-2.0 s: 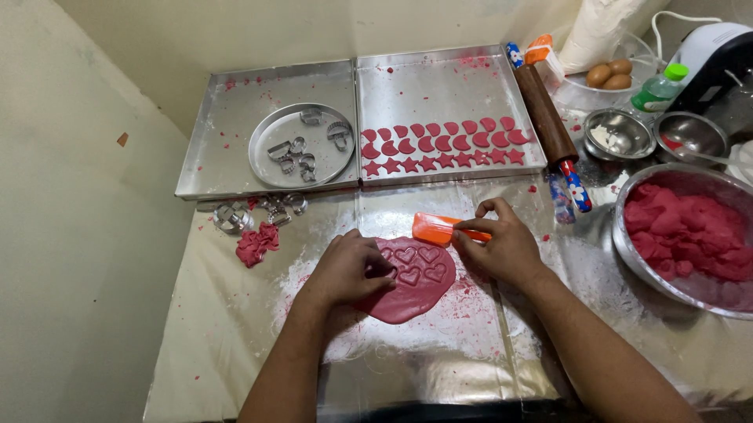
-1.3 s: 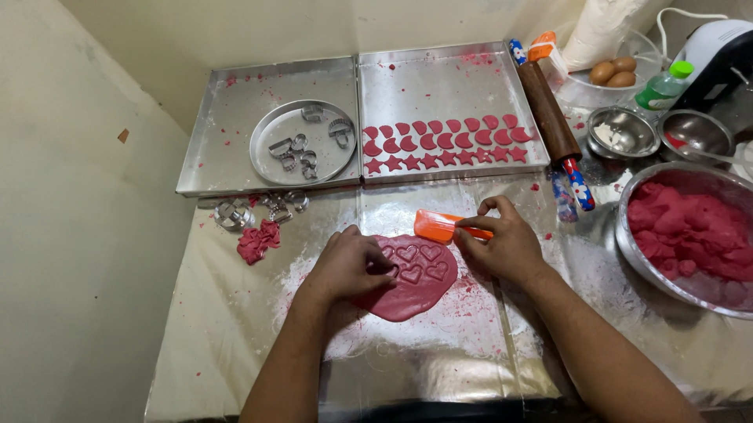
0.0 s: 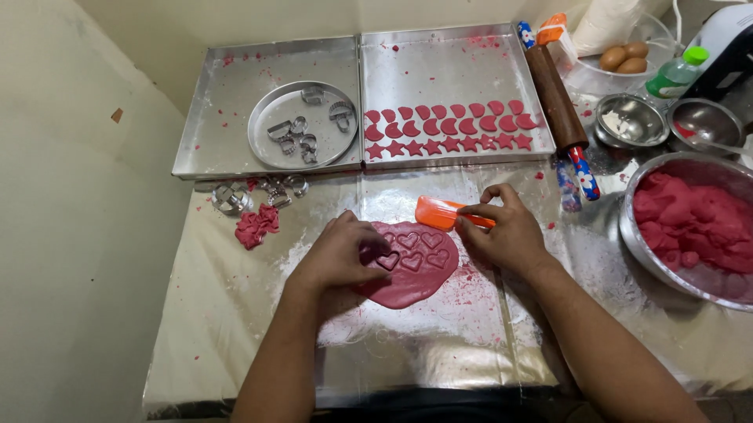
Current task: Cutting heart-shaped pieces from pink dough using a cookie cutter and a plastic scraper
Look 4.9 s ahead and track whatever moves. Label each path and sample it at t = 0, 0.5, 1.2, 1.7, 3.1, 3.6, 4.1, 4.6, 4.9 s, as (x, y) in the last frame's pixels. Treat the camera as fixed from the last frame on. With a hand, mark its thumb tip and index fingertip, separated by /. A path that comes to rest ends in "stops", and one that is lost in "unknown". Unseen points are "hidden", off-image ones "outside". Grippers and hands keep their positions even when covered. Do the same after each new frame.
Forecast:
orange plastic scraper: (451, 215) (449, 216) (452, 210) (436, 223) (439, 223) stops
heart-shaped metal cookie cutter: (386, 258) (385, 258) (368, 264) (369, 274) stops
left hand: (388, 280)/(388, 253) (393, 273)/(389, 254) (367, 283)/(367, 260) (373, 289)/(374, 267) stops
right hand: (462, 222)/(465, 214) (462, 223)/(463, 214) (464, 216)/(466, 206) (449, 229)/(448, 219) stops

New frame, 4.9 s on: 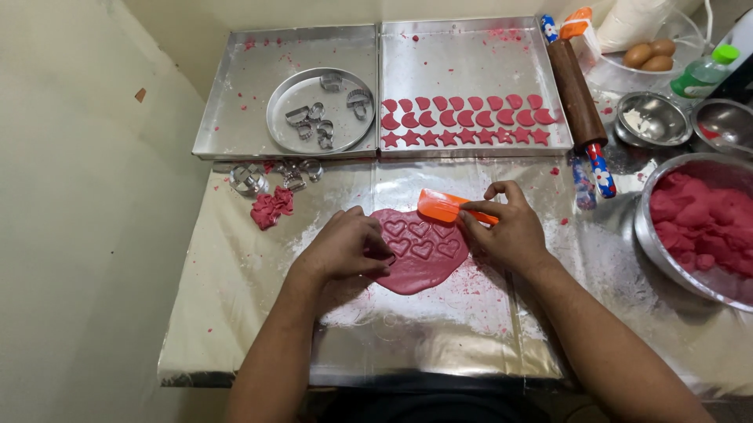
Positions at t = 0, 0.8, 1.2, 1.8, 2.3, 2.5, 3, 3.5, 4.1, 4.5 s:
orange plastic scraper: (453, 208) (457, 204) (451, 207) (456, 204) (457, 204) (457, 203) (458, 204) (496, 195) (469, 282) (456, 276)
heart-shaped metal cookie cutter: (382, 258) (383, 252) (342, 193) (366, 204) (383, 220) (387, 223) (394, 220) (360, 190) stops
left hand: (387, 274)/(388, 256) (385, 271)/(391, 248) (354, 204)/(341, 182) (376, 215)/(367, 194) (390, 233)/(387, 209) (393, 235)/(390, 211) (401, 232)/(397, 209) (368, 202)/(365, 179) (418, 258)/(415, 252) (429, 300)/(419, 273)
right hand: (463, 215)/(465, 207) (470, 210)/(472, 202) (464, 213)/(462, 205) (468, 209)/(469, 201) (467, 210)/(468, 202) (468, 210)/(469, 201) (469, 210)/(470, 202) (504, 200)/(508, 192) (474, 285)/(481, 280) (461, 276)/(468, 271)

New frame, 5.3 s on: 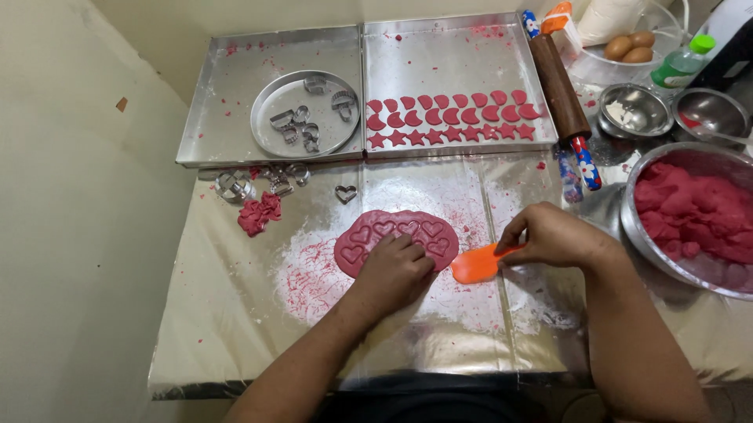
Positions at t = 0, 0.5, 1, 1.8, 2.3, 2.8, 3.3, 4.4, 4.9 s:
orange plastic scraper: (487, 260) (488, 234) (496, 237) (484, 233) (463, 259) (457, 253) (479, 217) (467, 224) (469, 219)
rolled pink dough sheet: (395, 248) (393, 249) (394, 251) (393, 252) (389, 249) (386, 246) (384, 248) (362, 241) (322, 220)
left hand: (429, 270)/(426, 267) (441, 243)/(448, 232) (445, 237)/(447, 237) (417, 247)/(408, 239) (417, 255)/(427, 249) (422, 289)/(424, 266) (405, 262)/(413, 253) (351, 228)/(344, 200) (291, 187)/(273, 172)
right hand: (502, 262)/(505, 255) (502, 242)/(506, 230) (510, 245)/(516, 232) (502, 241)/(505, 230) (472, 265)/(474, 254) (467, 258)/(468, 251) (491, 223)/(493, 215) (482, 229)/(480, 219) (480, 226)/(479, 215)

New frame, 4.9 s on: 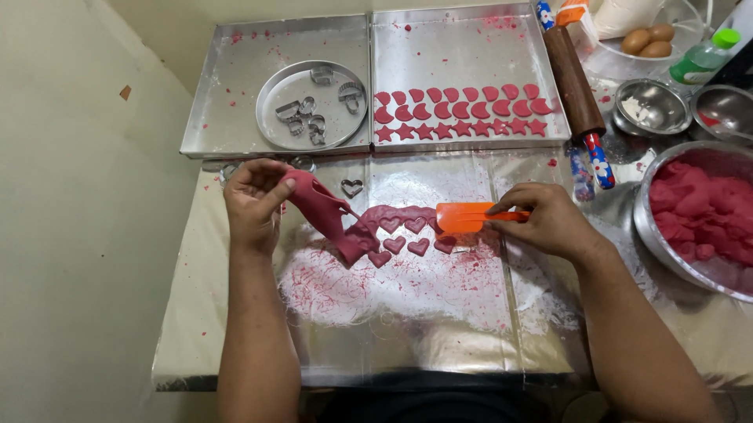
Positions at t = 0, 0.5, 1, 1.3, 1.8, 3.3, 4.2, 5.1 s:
orange plastic scraper: (478, 217) (476, 213) (480, 208) (485, 201) (460, 208) (464, 190) (460, 195) (493, 216)
pink dough scrap strip: hidden (399, 214) (399, 214) (399, 214) hidden (296, 184) hidden hidden
left hand: (296, 181)/(278, 166) (297, 188)/(301, 172) (352, 223)/(347, 217) (355, 209)/(352, 195) (433, 216)/(428, 201) (307, 186)/(303, 176) (344, 242)/(341, 231) (311, 199)/(322, 181)
right hand: (489, 224)/(488, 214) (486, 221)/(487, 211) (494, 216)/(494, 205) (496, 206)/(500, 199) (473, 215)/(475, 207) (477, 200)/(476, 191) (473, 203)/(473, 195) (507, 220)/(511, 213)

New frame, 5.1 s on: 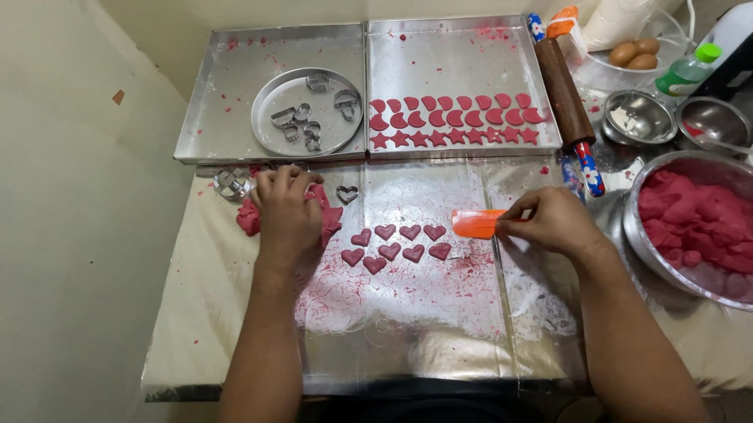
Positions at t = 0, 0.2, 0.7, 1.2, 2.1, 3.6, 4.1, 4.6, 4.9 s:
orange plastic scraper: (487, 222) (475, 228) (463, 214) (454, 209) (464, 204) (459, 200) (458, 220) (450, 223) (450, 217)
pink dough heart: (434, 231) (434, 231) (431, 219) (411, 207) (388, 88) (382, 92) stops
left hand: (307, 205)/(318, 187) (344, 212)/(354, 197) (424, 228)/(409, 199) (412, 212)/(405, 205) (386, 88)/(391, 85) (385, 140)/(392, 123) (415, 235)/(406, 228) (416, 228)/(407, 212) (411, 222)/(408, 216)
right hand: (500, 226)/(504, 219) (486, 233)/(490, 225) (472, 221)/(475, 213) (464, 216)/(468, 214) (470, 211)/(472, 205) (467, 207)/(469, 201) (468, 226)/(468, 219) (461, 228)/(460, 221) (458, 223)/(458, 217)

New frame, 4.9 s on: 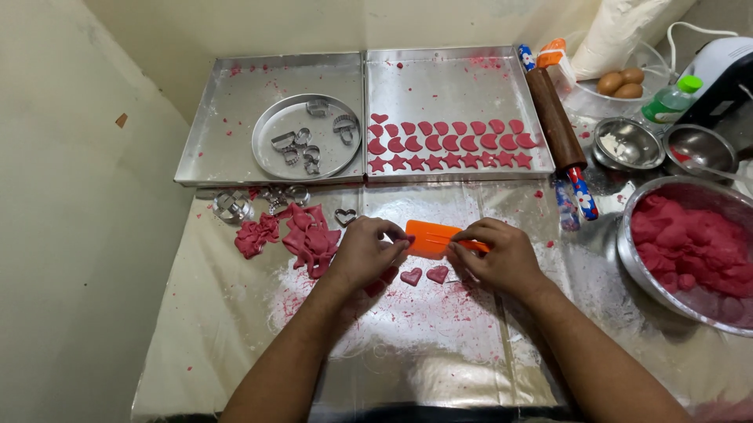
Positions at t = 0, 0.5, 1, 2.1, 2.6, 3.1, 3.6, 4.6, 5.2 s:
orange plastic scraper: (446, 240) (449, 232) (449, 232) (449, 232) (449, 232) (449, 232) (448, 232) (423, 247) (429, 239)
pink dough heart: (406, 240) (413, 234) (423, 194) (397, 119) stops
pink dough heart: (384, 253) (384, 253) (384, 253) (384, 253) (384, 253) (384, 253) (384, 253) (380, 254) (402, 234)
left hand: (407, 245)/(405, 239) (415, 238)/(411, 224) (395, 223)/(396, 207) (378, 223)/(378, 215) (377, 221)/(376, 213) (367, 219)/(372, 208) (381, 254)/(381, 246) (384, 259)/(381, 245) (402, 239)/(402, 232)
right hand: (453, 246)/(453, 240) (438, 248)/(437, 229) (427, 196)/(426, 182) (401, 118)/(401, 112) (399, 116)/(400, 111) (437, 161)/(436, 155) (468, 239)/(470, 229) (441, 246)/(441, 240) (425, 249)/(422, 222)

